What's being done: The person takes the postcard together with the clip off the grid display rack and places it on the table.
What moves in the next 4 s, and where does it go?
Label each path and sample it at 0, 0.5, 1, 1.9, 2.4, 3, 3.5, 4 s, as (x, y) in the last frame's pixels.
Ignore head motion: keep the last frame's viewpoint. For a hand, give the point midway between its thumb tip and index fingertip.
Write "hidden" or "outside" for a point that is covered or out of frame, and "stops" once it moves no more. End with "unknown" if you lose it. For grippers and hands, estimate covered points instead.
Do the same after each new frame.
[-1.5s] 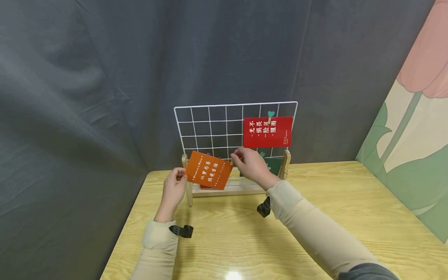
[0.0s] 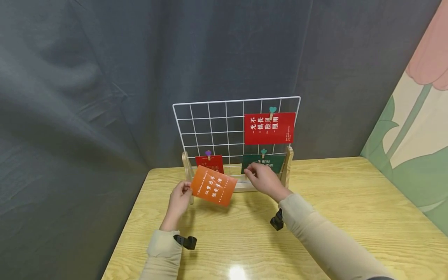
orange postcard: (214, 186) (215, 189) (215, 194) (215, 201) (214, 203) (214, 204) (214, 207) (216, 210)
orange heart clip: (246, 177) (250, 179) (254, 186) (258, 193) (257, 195) (258, 198) (260, 200) (259, 201)
left hand: (197, 187) (199, 190) (199, 193) (199, 198) (199, 200) (198, 202) (198, 204) (200, 206)
right hand: (250, 173) (255, 177) (259, 181) (262, 188) (263, 190) (265, 194) (267, 197) (267, 198)

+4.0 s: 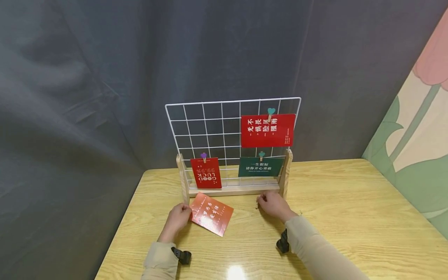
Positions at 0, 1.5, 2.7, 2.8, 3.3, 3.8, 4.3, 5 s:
orange postcard: (211, 215) (214, 218) (224, 230) stops
left hand: (195, 210) (197, 210) (216, 190) (218, 189) (227, 182) (235, 177) (241, 174) (247, 169)
right hand: (264, 202) (264, 198) (264, 181) (264, 179) (268, 173) (270, 167) (274, 159) (284, 145)

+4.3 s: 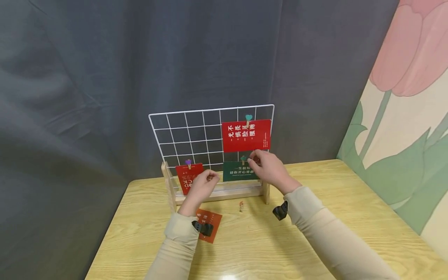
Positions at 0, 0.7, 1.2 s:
left hand: (224, 177) (230, 172) (231, 165)
right hand: (254, 161) (262, 148) (259, 135)

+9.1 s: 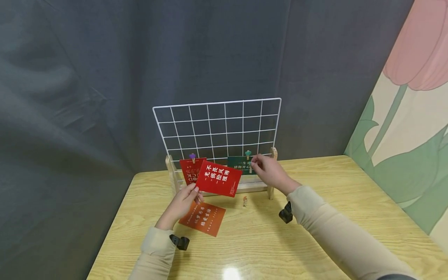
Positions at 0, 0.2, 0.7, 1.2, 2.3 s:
red postcard with Chinese text: (219, 179) (217, 181) (215, 188) (214, 194) (208, 207)
teal heart clip: (250, 166) (249, 169) (248, 175) (248, 182) (247, 195)
left hand: (205, 192) (204, 194) (202, 199) (201, 203) (195, 218)
right hand: (257, 165) (256, 168) (254, 175) (254, 180) (253, 194)

